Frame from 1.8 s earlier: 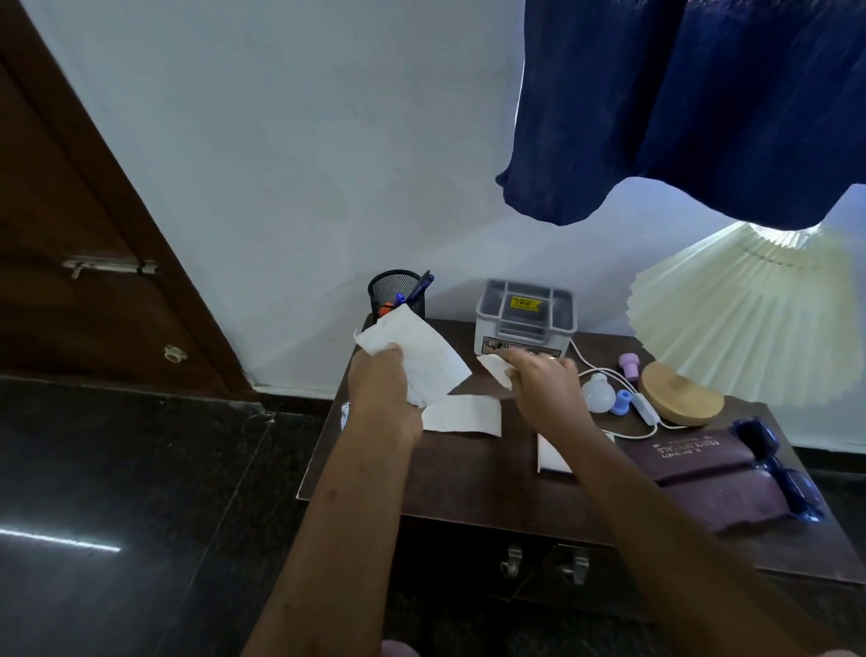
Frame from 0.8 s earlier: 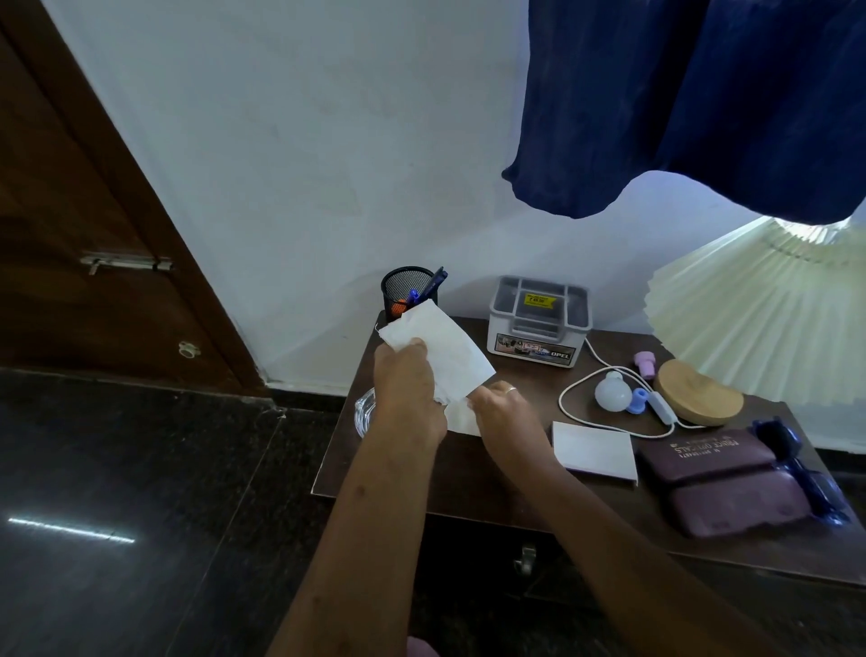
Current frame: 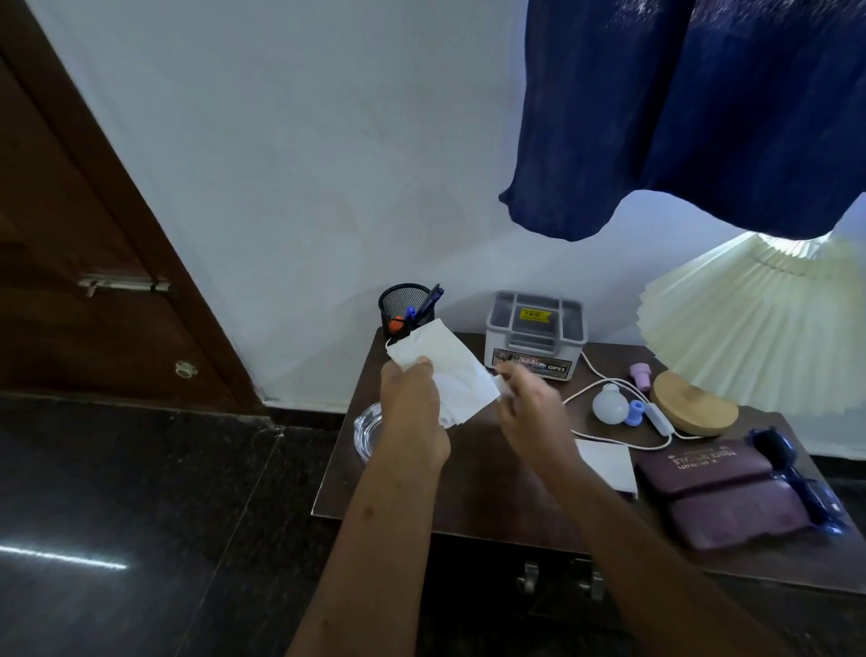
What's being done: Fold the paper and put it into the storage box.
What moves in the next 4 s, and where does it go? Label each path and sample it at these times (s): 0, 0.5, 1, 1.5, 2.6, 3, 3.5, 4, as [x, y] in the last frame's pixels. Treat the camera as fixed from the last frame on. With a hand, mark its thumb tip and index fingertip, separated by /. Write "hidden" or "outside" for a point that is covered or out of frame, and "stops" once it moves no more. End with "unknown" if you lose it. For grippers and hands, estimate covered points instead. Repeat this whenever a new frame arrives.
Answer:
white tissue paper stack: [447, 370] [508, 400] [531, 394] [530, 393] [473, 374] [463, 381] [487, 367] [498, 352]
grey and white storage box: [534, 336] [534, 336] [534, 336] [534, 336] [529, 328] [518, 372] [510, 418] [510, 418]
left hand: [425, 362]/[414, 351] [472, 380]/[482, 367] [495, 385]/[509, 369] [523, 385]/[528, 371] [457, 368]/[454, 353] [447, 372]/[444, 360] [469, 358]/[471, 342] [489, 363]/[482, 341]
right hand: [511, 397]/[497, 374] [584, 353]/[552, 358] [553, 357]/[558, 304] [550, 357]/[554, 318] [544, 353]/[524, 342] [528, 401]/[504, 391] [503, 399]/[496, 365] [510, 380]/[507, 366]

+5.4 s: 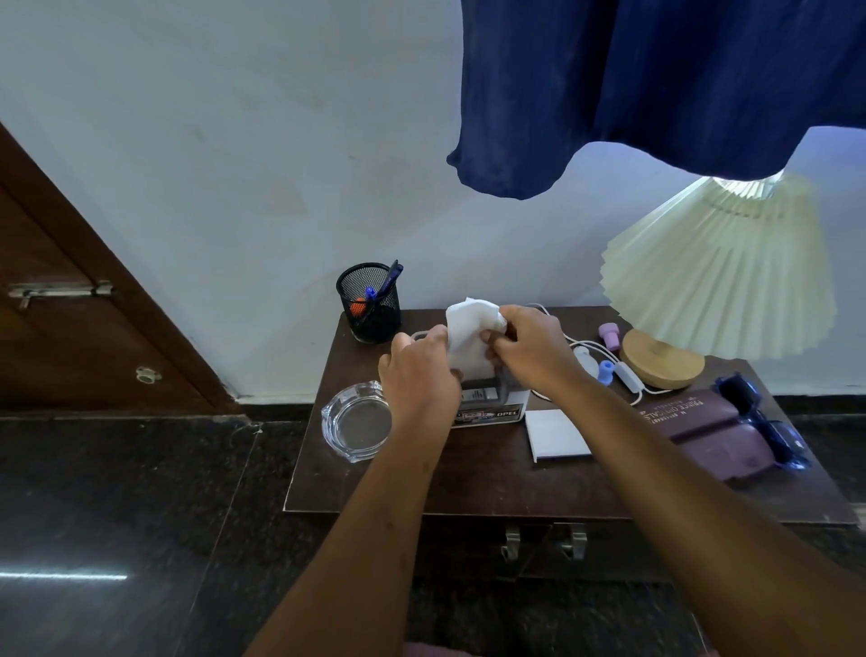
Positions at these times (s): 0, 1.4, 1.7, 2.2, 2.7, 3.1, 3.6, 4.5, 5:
white tissue paper stack: [472, 336] [470, 356] [467, 346] [468, 356] [467, 357] [469, 327] [472, 288] [470, 279] [470, 279]
grey and white storage box: [480, 393] [480, 393] [480, 393] [480, 393] [480, 393] [472, 340] [474, 302] stops
left hand: [455, 365]/[446, 336] [434, 365]/[447, 338] [453, 347]/[439, 351] [453, 346]/[456, 327] [466, 382]/[394, 338] [462, 373]/[429, 355] [456, 314]/[439, 309] [367, 342]/[364, 337] [349, 331]/[341, 300]
right hand: [487, 331]/[484, 342] [489, 359]/[469, 346] [483, 331]/[470, 312] [492, 342]/[465, 326] [502, 379]/[524, 321] [493, 347]/[512, 323] [496, 306]/[516, 294] [473, 296]/[496, 264] [373, 334]/[391, 299]

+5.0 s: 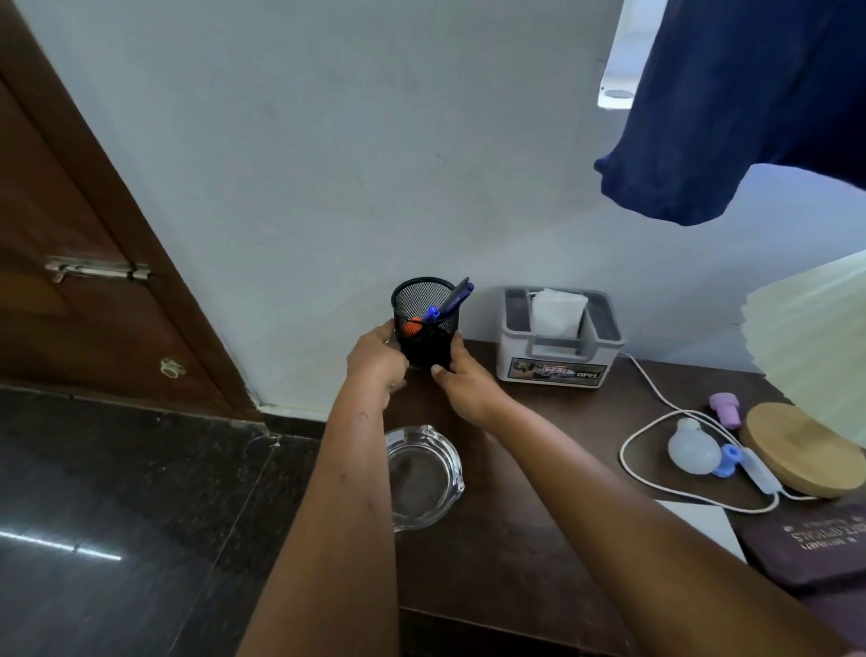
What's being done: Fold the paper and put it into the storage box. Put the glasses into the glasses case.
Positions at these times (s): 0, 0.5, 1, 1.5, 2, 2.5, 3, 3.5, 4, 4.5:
maroon glasses case: [816, 562] [816, 562] [816, 562] [797, 563] [786, 573] outside [791, 656] outside [804, 519] [702, 431]
left hand: [402, 358]/[396, 319] [414, 358]/[388, 335] [622, 525]/[589, 471] outside/[802, 630] outside/[793, 616] [844, 625]/[792, 599] [834, 645]/[802, 603] outside outside [734, 396]/[717, 419]
right hand: [430, 366]/[454, 326] [469, 404]/[492, 356] [639, 601]/[619, 529] outside/[855, 566] outside/[832, 574] outside/[814, 591] outside/[786, 576] outside outside outside

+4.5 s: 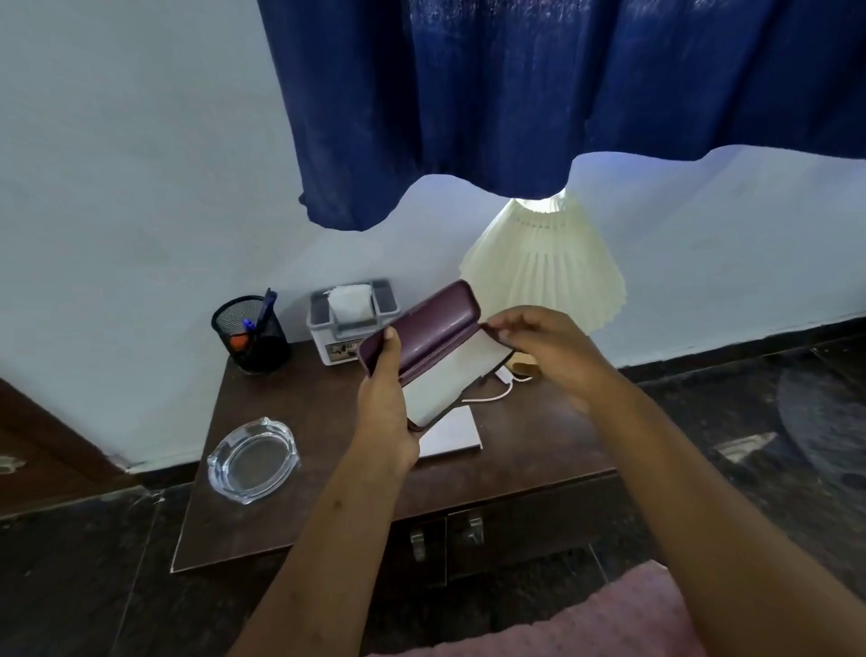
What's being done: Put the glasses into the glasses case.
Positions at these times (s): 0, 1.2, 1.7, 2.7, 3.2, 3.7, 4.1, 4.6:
maroon glasses case: [436, 355] [436, 369] [368, 383] [392, 359] [404, 354] [397, 377] [380, 385] [415, 360]
blue sunglasses: hidden [548, 382] [448, 356] [398, 384] [412, 378] hidden hidden hidden
left hand: [402, 328]/[416, 344] [397, 334]/[410, 358] [325, 339]/[333, 364] [347, 331]/[380, 353] [348, 328]/[377, 338] [290, 327]/[341, 353] [288, 334]/[318, 376] [421, 378]/[395, 336]
right hand: [503, 336]/[486, 328] [559, 398]/[572, 402] [479, 364]/[459, 370] [408, 371]/[392, 355] [467, 316]/[445, 312] [442, 327]/[428, 341] [400, 420]/[404, 365] [430, 389]/[425, 344]

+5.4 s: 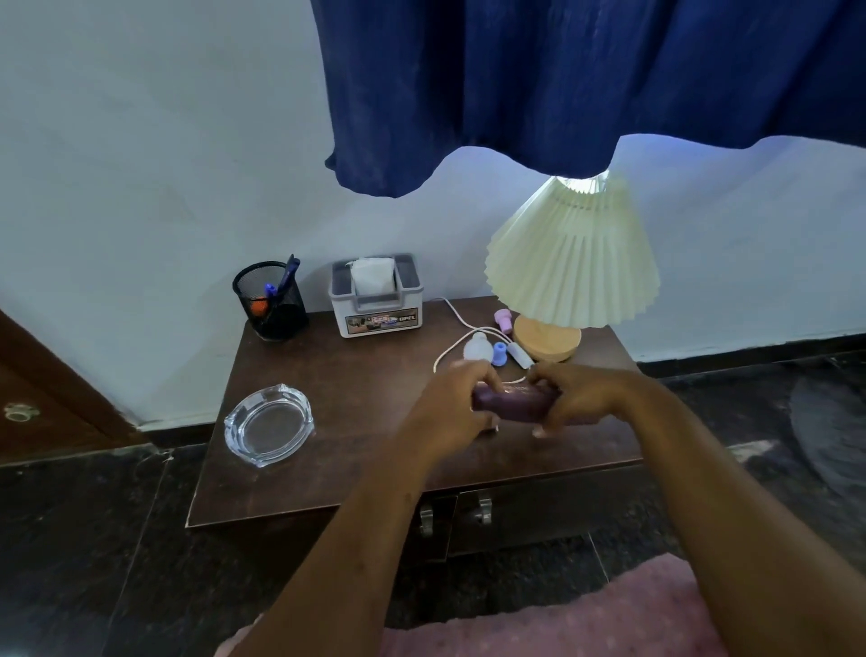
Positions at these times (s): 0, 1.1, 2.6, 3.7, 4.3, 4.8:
maroon glasses case: [514, 401] [546, 384] [589, 401] stops
left hand: [497, 420]/[503, 390] [486, 435]/[489, 410] [415, 376]/[422, 367] [394, 386]/[405, 377] [415, 399]/[421, 394] [429, 397]/[431, 391]
right hand: [532, 433]/[517, 391] [541, 412]/[552, 352] [503, 367]/[480, 325] [454, 444]/[443, 381] [451, 390]/[460, 376] [467, 370]/[464, 335]

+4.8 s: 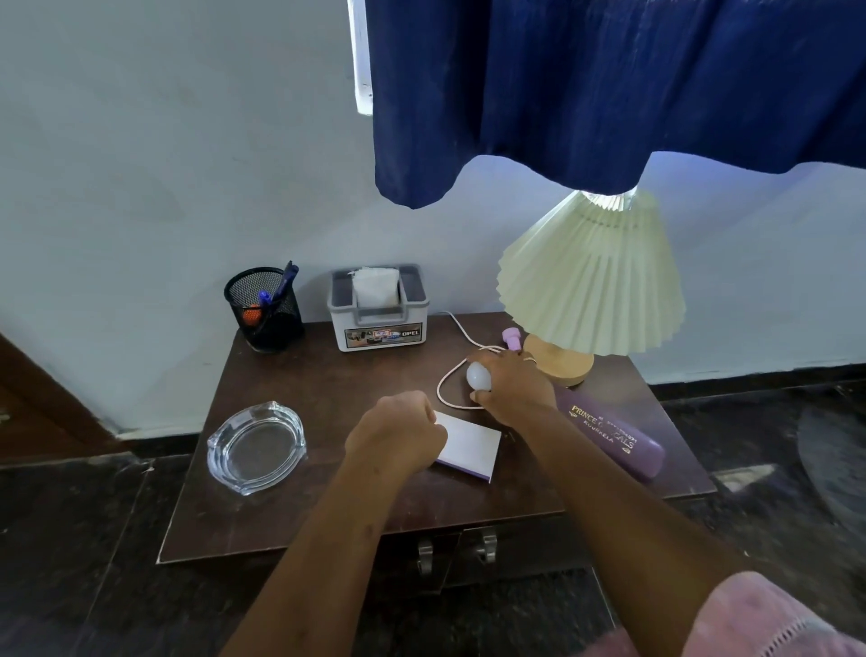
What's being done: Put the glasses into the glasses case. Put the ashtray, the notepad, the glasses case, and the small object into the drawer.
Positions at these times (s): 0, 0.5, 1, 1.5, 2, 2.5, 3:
white light bulb: [479, 375] [407, 394] stops
dark wooden cabinet door with metal latch: [521, 549] [521, 549] [521, 549] [521, 549] [586, 576] outside [726, 627]
left hand: [435, 424]/[436, 416] [387, 436]/[396, 416] [395, 448]/[390, 434] [461, 582]/[457, 580] [502, 588]/[489, 551] outside outside
right hand: [474, 392]/[472, 355] [398, 409]/[401, 375] [394, 430]/[417, 364] [519, 588]/[516, 594] [518, 655]/[488, 616] [597, 633]/[608, 639] outside/[796, 650]

